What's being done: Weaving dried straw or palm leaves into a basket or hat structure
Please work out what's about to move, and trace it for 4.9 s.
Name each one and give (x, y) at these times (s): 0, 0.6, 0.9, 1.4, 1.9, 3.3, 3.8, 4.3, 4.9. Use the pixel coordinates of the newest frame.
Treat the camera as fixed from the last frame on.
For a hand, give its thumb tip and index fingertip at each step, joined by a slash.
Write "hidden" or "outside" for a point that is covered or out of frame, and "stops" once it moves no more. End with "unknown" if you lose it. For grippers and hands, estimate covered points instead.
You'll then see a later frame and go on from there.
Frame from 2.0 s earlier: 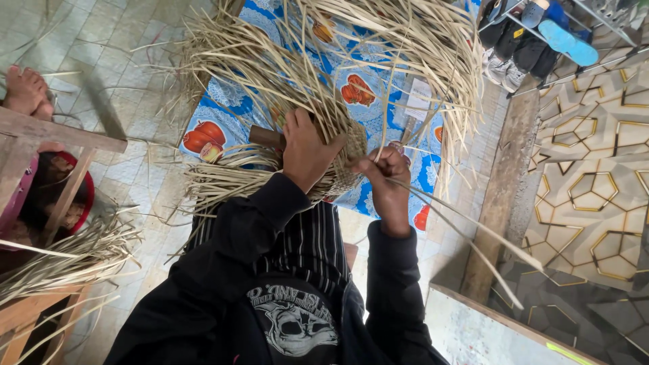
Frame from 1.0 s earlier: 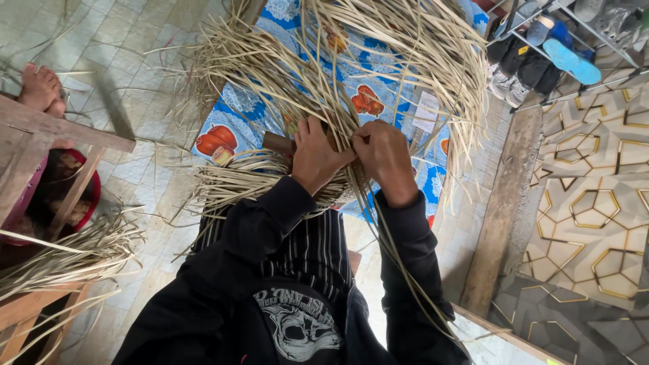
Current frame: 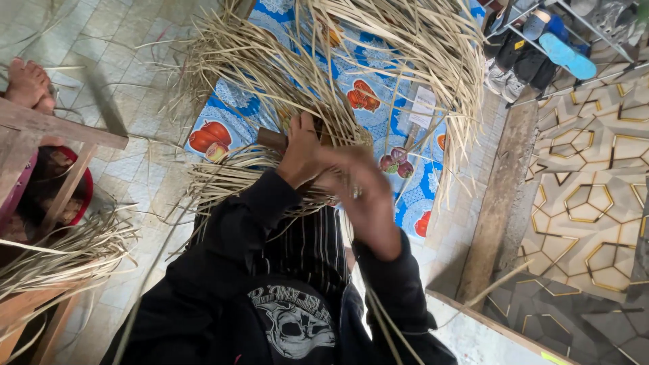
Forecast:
partly woven straw basket with long loose strands: (343, 147) (339, 159) (340, 161) (344, 160) (340, 160) (340, 158) (340, 160) (338, 157) (347, 154)
wooden weaving mold with handle: (284, 141) (304, 128) (301, 131) (310, 132) (306, 132) (303, 131) (304, 133) (305, 133) (311, 135)
left hand: (352, 146)/(307, 106) (331, 151)/(331, 146) (329, 144)/(310, 143) (321, 146)/(309, 154) (319, 146)/(308, 152) (313, 145)/(313, 152) (313, 145)/(313, 152) (308, 139)/(310, 156) (321, 142)/(310, 164)
right hand: (321, 182)/(322, 152) (346, 159)/(348, 141) (345, 159)/(345, 142) (367, 159)/(366, 139) (339, 152)/(350, 110) (342, 153)/(367, 119) (347, 155)/(370, 124) (350, 153)/(361, 128) (370, 150)/(375, 125)

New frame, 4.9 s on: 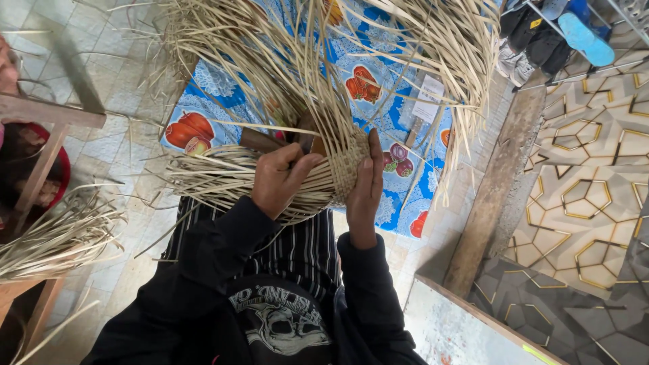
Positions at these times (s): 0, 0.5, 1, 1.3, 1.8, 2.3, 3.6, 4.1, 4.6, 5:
partly woven straw basket with long loose strands: (343, 164) (344, 158) (344, 158) (331, 163) (320, 172) (333, 179) (329, 175) (335, 177) (336, 176) (332, 171)
wooden weaving mold with handle: (302, 141) (302, 137) (302, 137) (294, 140) (281, 142) (295, 140) (299, 139) (302, 137) (303, 136) (301, 131)
left hand: (313, 150)/(300, 173) (309, 148)/(293, 175) (310, 147)/(292, 173) (307, 148)/(290, 174) (310, 148)/(296, 174) (310, 143)/(296, 173) (317, 153)/(296, 170) (321, 154)/(297, 170) (317, 157)/(311, 146) (323, 156)/(327, 151)
right hand: (368, 162)/(375, 132) (371, 146)/(369, 132) (378, 145)/(368, 132) (353, 137)/(347, 138) (307, 98)/(321, 105) (334, 164)/(331, 142) (336, 164)/(328, 154) (317, 138)/(328, 137) (319, 131)/(323, 130) (327, 185)/(324, 183)

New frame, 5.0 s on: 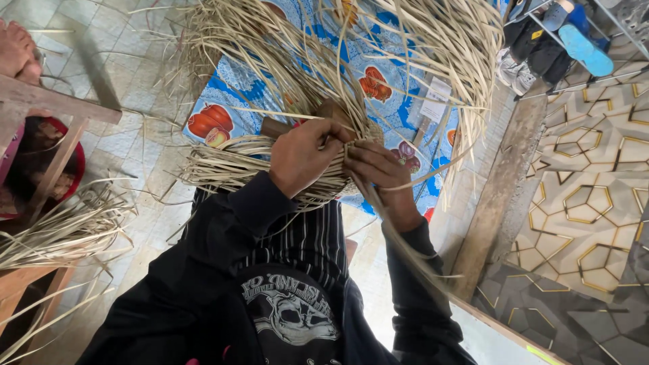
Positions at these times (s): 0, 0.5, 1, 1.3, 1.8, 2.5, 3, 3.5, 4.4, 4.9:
partly woven straw basket with long loose strands: (349, 155) (352, 159) (353, 159) (354, 157) (355, 157) (358, 149) (360, 149) (360, 150) stops
wooden weaving mold with handle: (321, 117) (324, 116) (328, 119) (329, 120) (330, 127) (292, 131) stops
left hand: (341, 141)/(344, 137) (341, 144)/(342, 133) (344, 137)/(344, 130) (344, 133)/(343, 129) (347, 135)/(343, 124) (352, 137)/(340, 124) (353, 138)/(343, 125) (353, 136)/(351, 136) (358, 127)/(350, 133) (356, 132)/(351, 126)
right hand: (344, 167)/(342, 165) (350, 127)/(347, 126) (357, 159)/(354, 157) (355, 132)/(354, 129) (359, 156)/(364, 160) (363, 112)/(361, 112) (383, 92)/(382, 95) (371, 146)/(372, 149) (368, 118)/(369, 116) (346, 185)/(373, 136)

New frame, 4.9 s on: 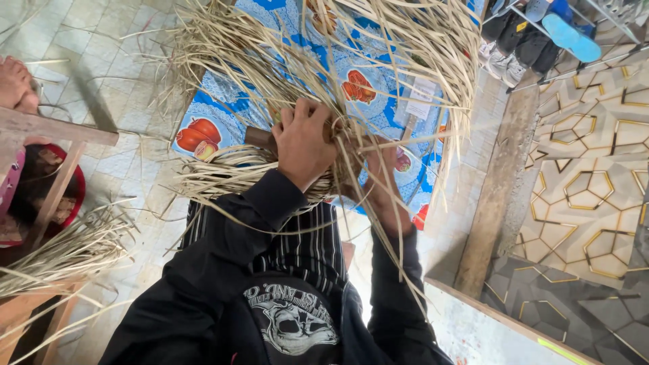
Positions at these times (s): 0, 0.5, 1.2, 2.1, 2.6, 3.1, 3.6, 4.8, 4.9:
partly woven straw basket with long loose strands: (343, 155) (344, 152) (336, 154) (326, 156) (322, 160) (326, 151) (338, 142) stops
wooden weaving mold with handle: (273, 140) (271, 140) (293, 139) (295, 133) (293, 135) (293, 127) (301, 124) stops
left hand: (337, 134)/(332, 128) (341, 134)/(332, 123) (301, 74)/(292, 78) (325, 134)/(305, 124) (317, 143)/(300, 128) (306, 152)/(302, 152) (311, 133)/(298, 137) (306, 144)/(306, 150) (306, 142)/(307, 149)
right hand: (331, 186)/(352, 136) (630, 314)/(618, 317) (344, 132)/(343, 128) (317, 127)/(321, 140) (330, 149)/(319, 132) (344, 149)/(333, 130) (344, 151)/(366, 128) (350, 157)/(359, 133) (349, 157)/(356, 134)

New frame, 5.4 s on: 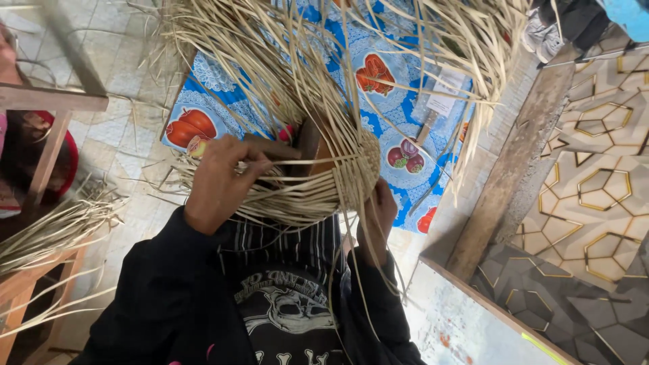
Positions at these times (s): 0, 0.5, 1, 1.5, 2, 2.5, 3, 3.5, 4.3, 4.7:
partly woven straw basket with long loose strands: (349, 169) (345, 162) (349, 172) (347, 172) (342, 194) (339, 192) (341, 191) (343, 194) stops
wooden weaving mold with handle: (306, 151) (296, 145) (299, 151) (298, 151) (298, 168) (300, 158) (300, 159) (297, 159) (292, 166) (292, 165)
left hand: (271, 164)/(262, 162) (258, 138)/(257, 126) (256, 136)/(257, 119) (259, 140)/(258, 122) (309, 202)/(296, 197) (317, 182)/(304, 191) (318, 189)/(301, 192) (319, 186)/(287, 194) (317, 177)/(307, 188) (311, 172)/(297, 192)
right hand: (370, 182)/(366, 176) (361, 167)/(358, 170) (371, 177)/(367, 176) (371, 173)/(365, 174) (350, 214)/(374, 189) (326, 182)/(365, 153) (313, 175)/(372, 139) (339, 127)/(369, 71) (337, 200)/(372, 187) (331, 201)/(371, 181)

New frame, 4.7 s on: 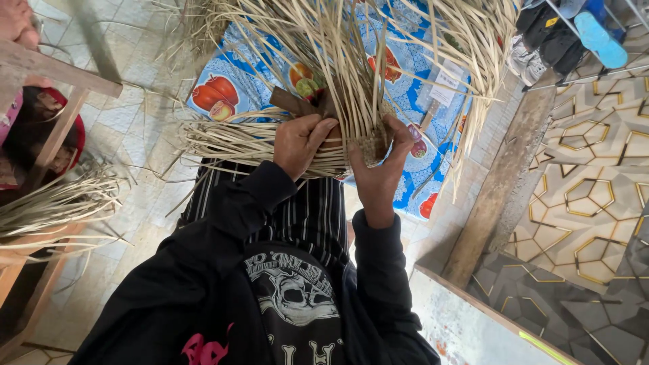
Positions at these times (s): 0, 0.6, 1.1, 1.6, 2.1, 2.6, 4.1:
left hand: (333, 117)/(317, 141) (329, 109)/(315, 141) (327, 113)/(321, 141) (332, 109)/(326, 140) (342, 119)/(325, 135) (342, 116)/(328, 131) (327, 149)/(328, 129)
right hand: (350, 144)/(390, 121) (347, 157)/(406, 128) (358, 149)/(390, 132) (370, 149)/(392, 131) (362, 148)/(391, 123) (364, 147)/(388, 121) (355, 148)/(383, 124)

